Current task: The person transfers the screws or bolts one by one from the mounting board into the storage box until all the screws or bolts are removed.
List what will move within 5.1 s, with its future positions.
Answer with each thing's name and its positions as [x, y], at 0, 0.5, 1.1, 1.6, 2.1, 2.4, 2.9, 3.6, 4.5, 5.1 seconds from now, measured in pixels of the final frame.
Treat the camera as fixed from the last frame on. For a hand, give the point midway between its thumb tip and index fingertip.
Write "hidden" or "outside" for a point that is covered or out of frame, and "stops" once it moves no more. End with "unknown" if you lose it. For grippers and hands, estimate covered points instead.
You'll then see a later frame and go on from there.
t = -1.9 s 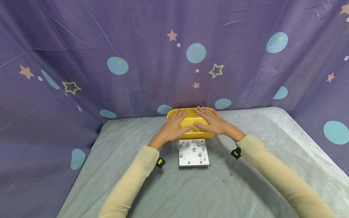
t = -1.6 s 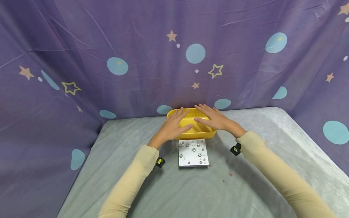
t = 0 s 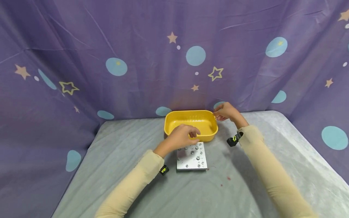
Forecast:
left hand: [195, 138] [196, 142] [196, 144] stops
right hand: [209, 114] [211, 118] [211, 122] stops

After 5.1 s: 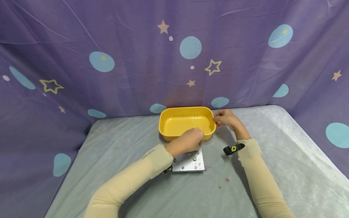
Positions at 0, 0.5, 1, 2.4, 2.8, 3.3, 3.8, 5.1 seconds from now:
small silver screw: hidden hidden hidden hidden hidden hidden [199, 143] [186, 119]
left hand: [194, 146] [193, 146] [193, 147] [193, 146] [193, 146] [194, 146] [193, 144] [183, 118]

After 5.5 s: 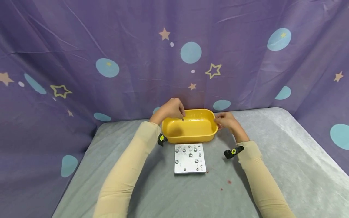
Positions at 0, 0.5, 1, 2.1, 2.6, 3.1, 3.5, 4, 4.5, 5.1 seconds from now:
small silver screw: [183, 119] [176, 119] [175, 118] [176, 121] [176, 122] [176, 123] [175, 125] stops
left hand: [180, 118] [173, 116] [171, 116] [172, 118] stops

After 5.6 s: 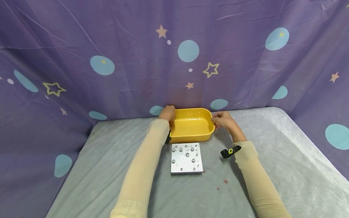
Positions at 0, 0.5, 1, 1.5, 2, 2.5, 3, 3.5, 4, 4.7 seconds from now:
small silver screw: [172, 125] [172, 126] [173, 127] [180, 126] stops
left hand: [168, 119] [168, 120] [167, 118] [170, 116] [184, 122] [192, 135] [193, 152] [193, 156] stops

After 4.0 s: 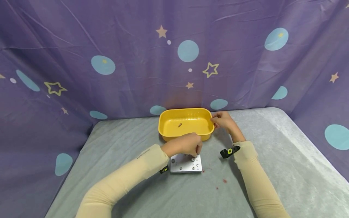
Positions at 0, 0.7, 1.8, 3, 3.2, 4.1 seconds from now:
small silver screw: [197, 154] hidden hidden [197, 154] [197, 154] [190, 142]
left hand: [193, 156] [193, 156] [194, 157] [196, 154] [195, 154] [188, 139]

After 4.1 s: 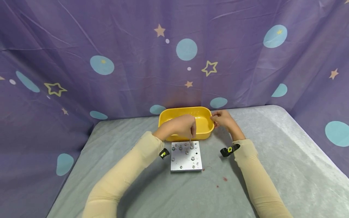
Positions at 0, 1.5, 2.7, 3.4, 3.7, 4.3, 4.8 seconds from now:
small silver screw: [190, 140] [173, 115] [173, 119] [172, 122] [172, 123] stops
left hand: [188, 138] [170, 112] [169, 116] [167, 117] stops

